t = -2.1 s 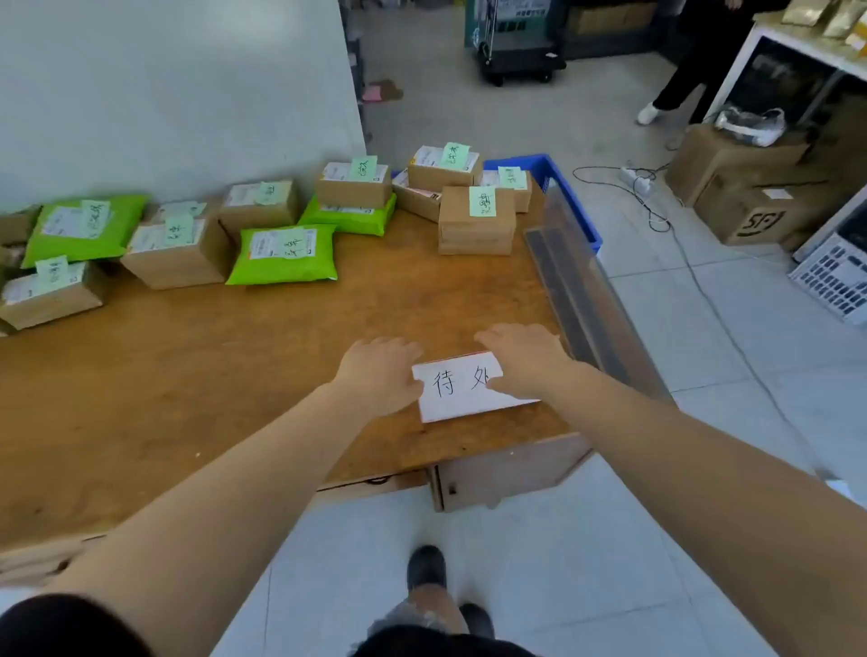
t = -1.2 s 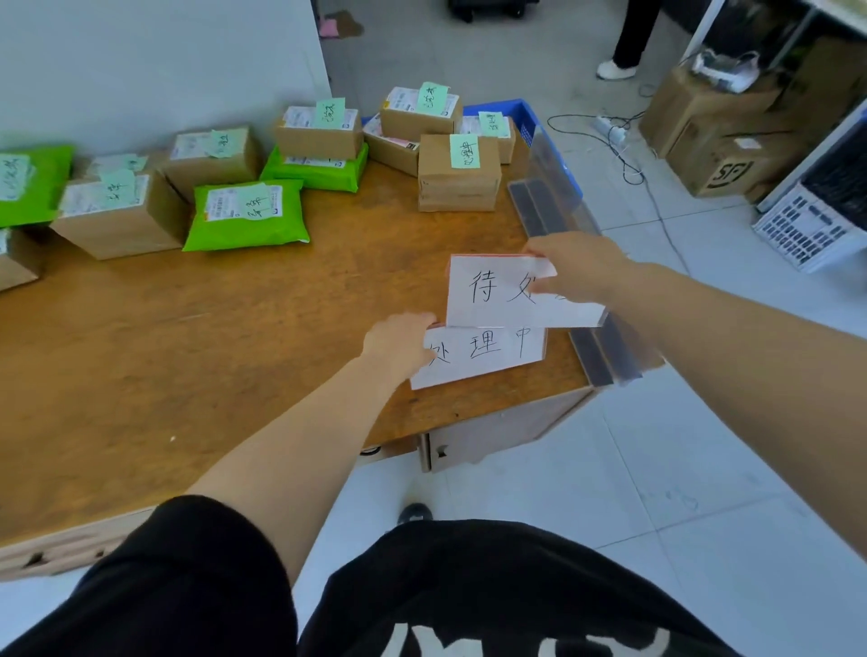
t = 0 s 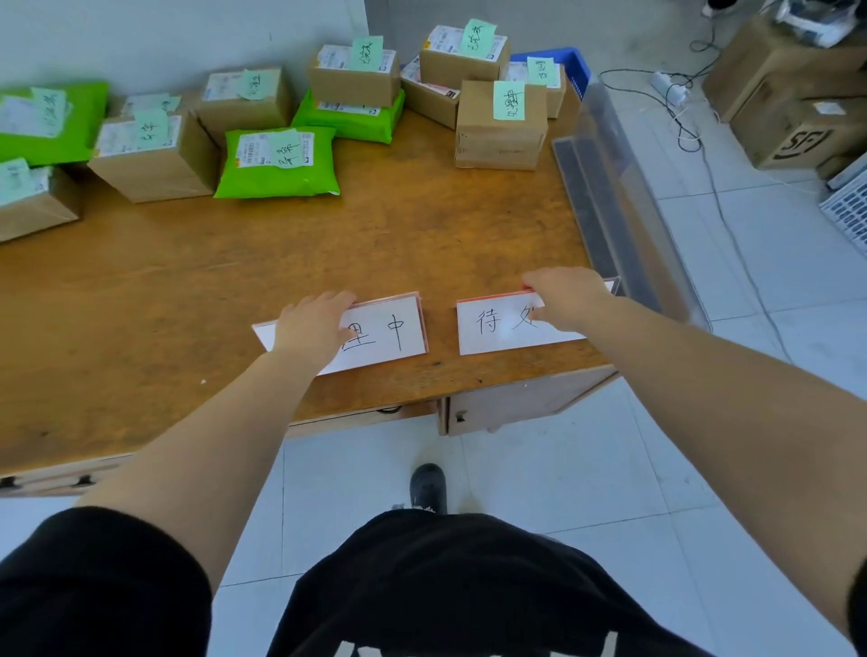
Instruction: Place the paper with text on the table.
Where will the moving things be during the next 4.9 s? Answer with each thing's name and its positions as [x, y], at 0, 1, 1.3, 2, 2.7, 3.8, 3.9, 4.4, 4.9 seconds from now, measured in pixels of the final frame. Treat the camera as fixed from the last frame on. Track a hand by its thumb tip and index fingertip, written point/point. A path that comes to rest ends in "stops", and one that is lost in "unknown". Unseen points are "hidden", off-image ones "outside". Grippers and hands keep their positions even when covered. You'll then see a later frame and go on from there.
white paper sign reading 待处理: [528, 321] [552, 312] stops
white paper sign reading 处理中: [349, 335] [324, 346] [313, 349] [356, 290] [308, 326] [332, 349] stops
white paper sign reading 已完成: hidden hidden hidden [293, 362] [168, 381] [107, 390] [101, 394] [93, 396] [53, 330]
left hand: [353, 324]/[351, 297] [304, 334]/[295, 296] [245, 328]/[242, 297] [265, 348]/[268, 324] [111, 368]/[132, 346] [146, 376]/[151, 346] [130, 381]/[129, 344] [27, 389]/[27, 359] [51, 373]/[48, 350]
right hand: [527, 310]/[527, 292] [391, 315]/[387, 258] [298, 344]/[295, 310] [329, 284]/[328, 257] [287, 317]/[282, 292] [280, 355]/[285, 308] [234, 360]/[240, 306] [116, 369]/[116, 360] [85, 296]/[99, 284]

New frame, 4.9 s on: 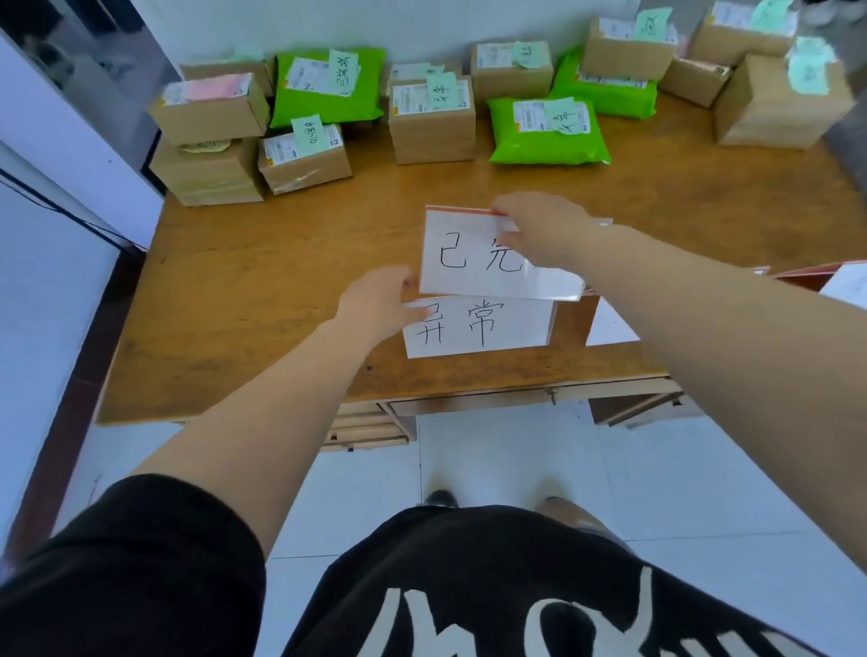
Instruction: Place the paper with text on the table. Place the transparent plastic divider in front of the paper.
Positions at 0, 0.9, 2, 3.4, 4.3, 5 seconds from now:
white paper sign reading 已完成: [508, 255] [385, 260] [360, 294] [417, 323] hidden hidden
white paper sign reading 异常: [477, 325] [288, 344] [146, 346] [146, 346] hidden hidden
left hand: [428, 305]/[413, 285] [231, 334]/[238, 321] [273, 313]/[268, 274] [459, 236]/[455, 216] outside outside
right hand: [498, 230]/[495, 222] [380, 239]/[380, 231] [367, 270]/[366, 258] [490, 243]/[501, 217] outside outside

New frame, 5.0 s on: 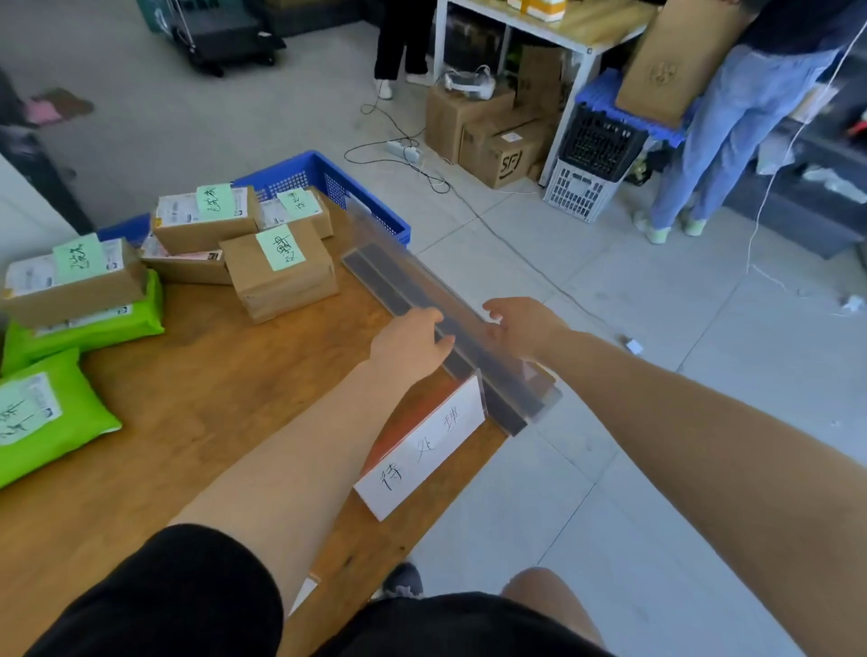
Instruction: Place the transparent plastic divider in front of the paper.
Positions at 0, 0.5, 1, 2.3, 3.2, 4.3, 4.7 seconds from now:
transparent plastic divider: [440, 318] [454, 327] [465, 333] [467, 334] [471, 335] [496, 284] [484, 311]
left hand: [453, 329]/[441, 308] [501, 320]/[472, 306] [532, 376]/[501, 369] [544, 380]/[521, 371] [551, 353]/[519, 339] [562, 307]/[549, 295] [542, 353]/[522, 344]
right hand: [486, 319]/[485, 306] [501, 332]/[486, 338] [552, 409]/[507, 365] [544, 405]/[514, 351] [528, 331]/[515, 325] [564, 282]/[563, 298] [546, 325]/[546, 338]

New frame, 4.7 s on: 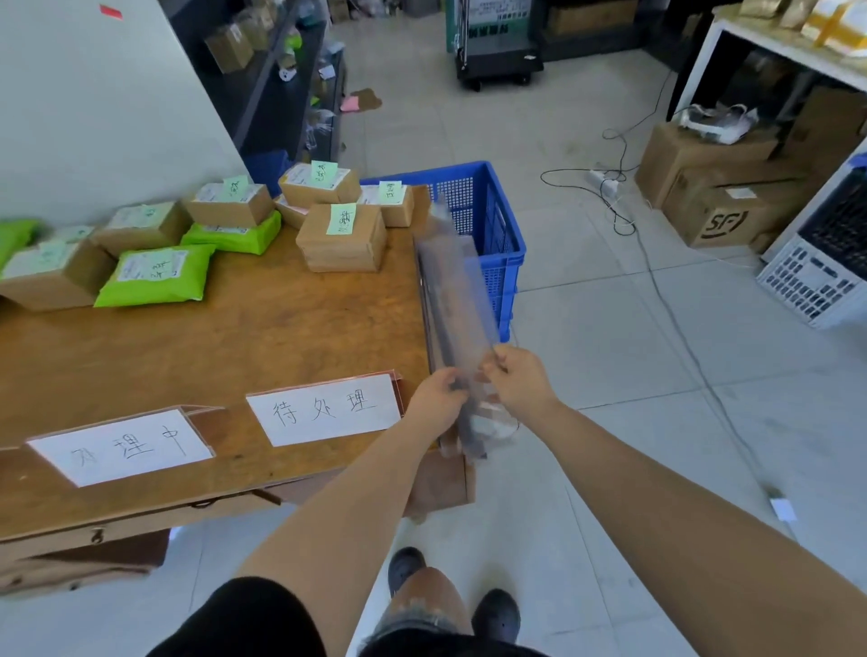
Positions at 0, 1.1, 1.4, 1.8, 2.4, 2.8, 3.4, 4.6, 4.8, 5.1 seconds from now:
transparent plastic divider: hidden [228, 289] [85, 369] [5, 378] [46, 281] [147, 297] [229, 338] [216, 338] stops
transparent plastic divider: hidden [234, 287] [94, 366] outside [48, 292] [117, 281] [159, 285] [61, 298] [25, 329] outside
transparent plastic divider: [461, 332] [189, 299] [7, 395] outside outside [67, 286] [93, 290] outside outside outside
left hand: [464, 389]/[462, 374] [225, 324]/[218, 322] [66, 396]/[77, 394] outside [13, 330]/[16, 326] [68, 310]/[78, 306] [86, 317]/[95, 306] outside/[9, 328] outside outside
right hand: [485, 366]/[484, 379] [228, 359]/[211, 335] [37, 460]/[11, 425] outside [42, 284]/[22, 249] [140, 304]/[107, 286] [201, 345]/[208, 341] outside outside outside

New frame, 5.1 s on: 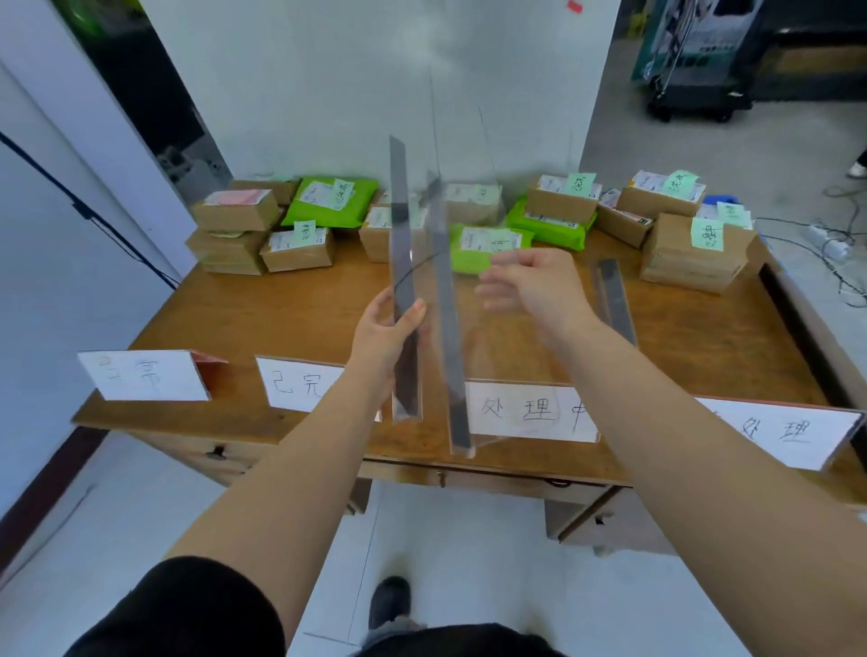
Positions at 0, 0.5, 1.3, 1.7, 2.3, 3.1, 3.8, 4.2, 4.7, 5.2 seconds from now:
transparent plastic divider: [471, 301] [450, 370] [444, 370] [439, 354] stops
transparent plastic divider: [410, 271] [357, 273] [343, 275] [290, 269] [260, 323] [270, 358] [277, 353] [285, 336] [283, 339] [295, 314]
left hand: [429, 297]/[395, 290] [335, 298]/[324, 289] [319, 295]/[313, 286] [269, 293]/[264, 282] [228, 317]/[238, 311] [224, 339]/[240, 339] [229, 314]/[248, 321] [246, 299]/[257, 298] [245, 298]/[253, 293] [321, 282]/[328, 251]
right hand: [490, 274]/[491, 262] [434, 337]/[429, 340] [394, 291]/[426, 260] [266, 241]/[250, 244] [233, 293]/[213, 302] [223, 338]/[221, 342] [234, 332]/[228, 336] [236, 314]/[238, 316] [236, 310]/[267, 306] [360, 290]/[370, 275]

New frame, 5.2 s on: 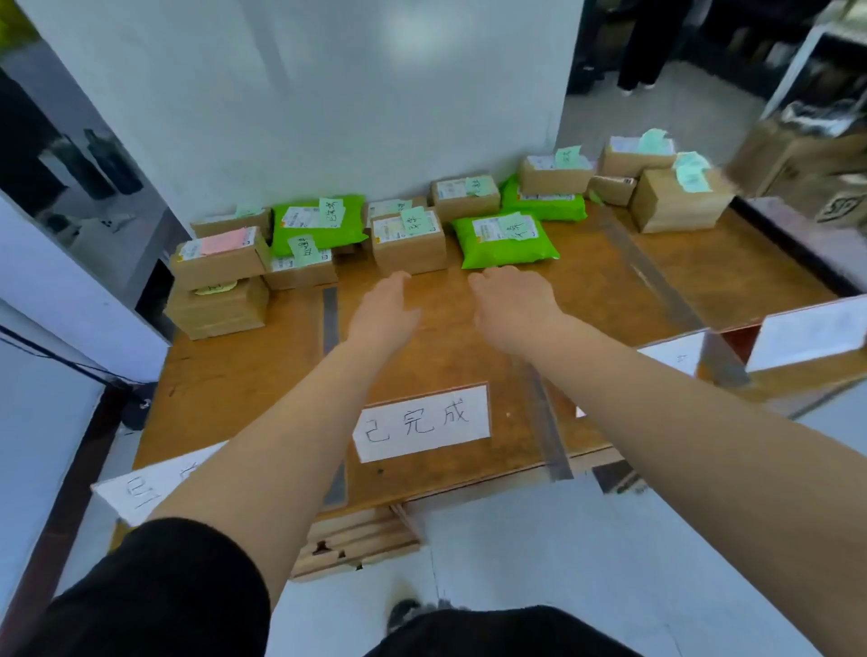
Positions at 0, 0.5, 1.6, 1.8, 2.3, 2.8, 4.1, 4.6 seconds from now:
transparent plastic divider: [806, 244] [806, 244] [831, 279] [818, 283] [820, 283] [830, 277] [793, 213] [665, 225]
transparent plastic divider: [806, 244] [806, 244] [845, 273] [835, 276] [836, 275] [852, 268] outside outside
left hand: [418, 304]/[407, 271] [708, 308]/[701, 277] outside outside/[859, 270] outside/[863, 260] outside outside/[857, 165] [748, 175]/[722, 172]
right hand: [479, 300]/[475, 283] [804, 313]/[794, 297] outside outside outside outside outside/[854, 164] [727, 233]/[706, 223]

